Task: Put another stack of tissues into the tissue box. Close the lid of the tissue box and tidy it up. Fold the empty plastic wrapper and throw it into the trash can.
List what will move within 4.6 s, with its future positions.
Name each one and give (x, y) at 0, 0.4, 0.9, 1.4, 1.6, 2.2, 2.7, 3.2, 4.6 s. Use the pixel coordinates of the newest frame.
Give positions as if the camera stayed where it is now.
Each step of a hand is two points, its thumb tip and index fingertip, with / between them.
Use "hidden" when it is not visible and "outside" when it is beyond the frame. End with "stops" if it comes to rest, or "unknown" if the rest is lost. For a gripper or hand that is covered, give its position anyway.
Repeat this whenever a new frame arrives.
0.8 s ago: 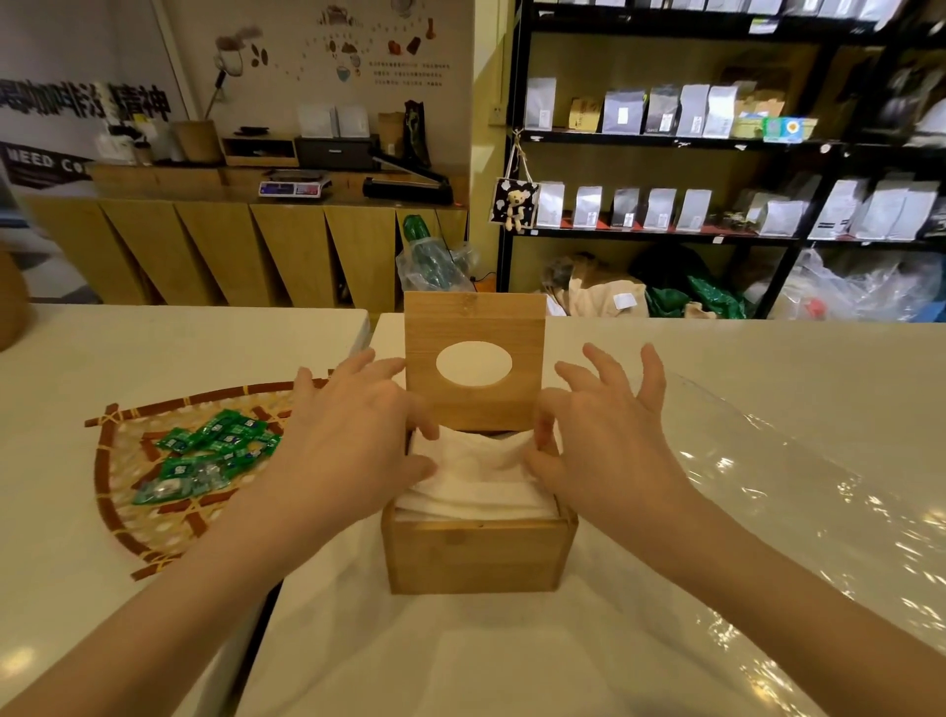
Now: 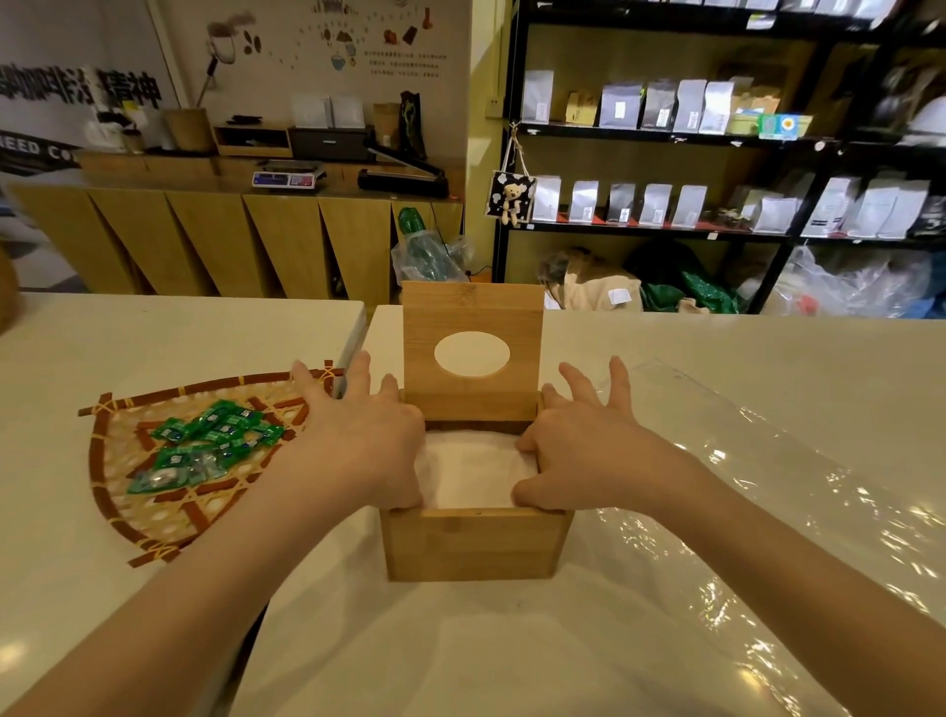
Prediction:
wooden tissue box with hinged lid: (475, 506) (475, 506) (475, 506) (466, 496) (468, 497) (470, 492) (474, 493) (463, 490) (463, 490)
clear plastic wrapper: (769, 525) (769, 525) (769, 525) (769, 525) (769, 525) (769, 525) (769, 525) (747, 564) (747, 522)
left hand: (418, 489)/(419, 436) (397, 467)/(404, 430) (431, 433)/(420, 407) (444, 358)/(440, 278) (442, 350)/(434, 307) (457, 526)/(443, 445) (483, 527)/(441, 444) (785, 643)/(659, 607) (660, 456)/(628, 423)
right hand: (515, 481)/(531, 462) (531, 480)/(529, 446) (515, 450)/(530, 439) (503, 352)/(505, 286) (511, 340)/(508, 321) (529, 497)/(505, 468) (546, 521)/(502, 444) (827, 447)/(810, 427) (898, 432)/(882, 414)

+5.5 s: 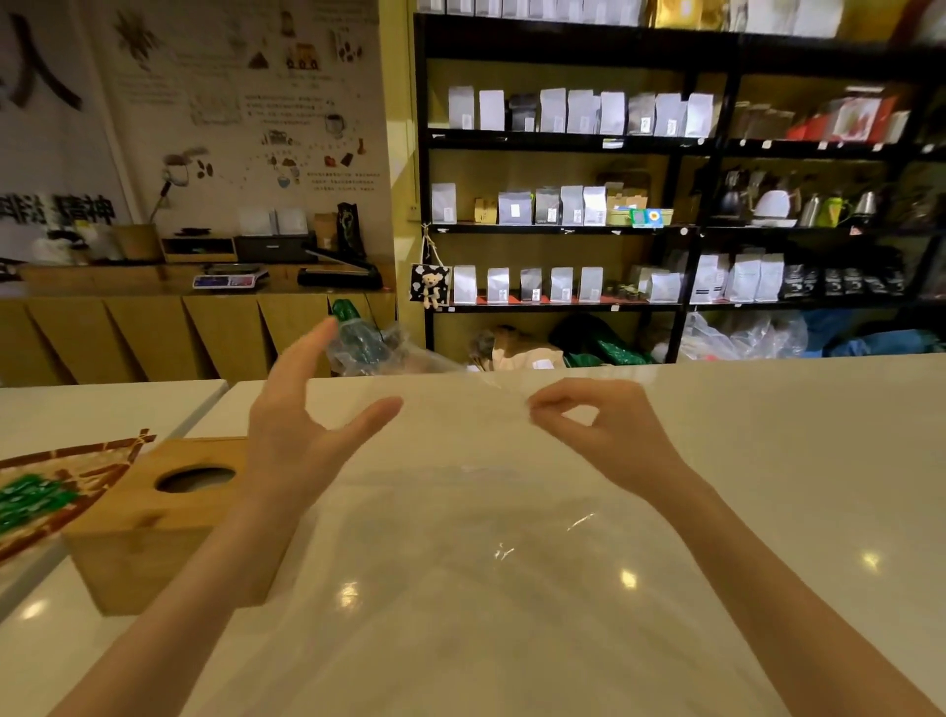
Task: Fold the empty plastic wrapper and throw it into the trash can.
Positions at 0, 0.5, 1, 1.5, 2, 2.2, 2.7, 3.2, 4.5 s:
clear plastic wrapper: (466, 495) (481, 465) (472, 470) (465, 500) (466, 530) (468, 530) outside outside outside
left hand: (406, 401)/(349, 317) (427, 449)/(427, 424) (385, 434)/(394, 407) (386, 460)/(358, 405) (399, 479)/(399, 454) (392, 478)/(386, 469) outside outside outside
right hand: (534, 409)/(523, 405) (550, 410)/(545, 402) (540, 433)/(535, 427) (539, 448)/(538, 421) (541, 483)/(527, 444) (542, 477)/(539, 453) (514, 649)/(498, 644) outside outside

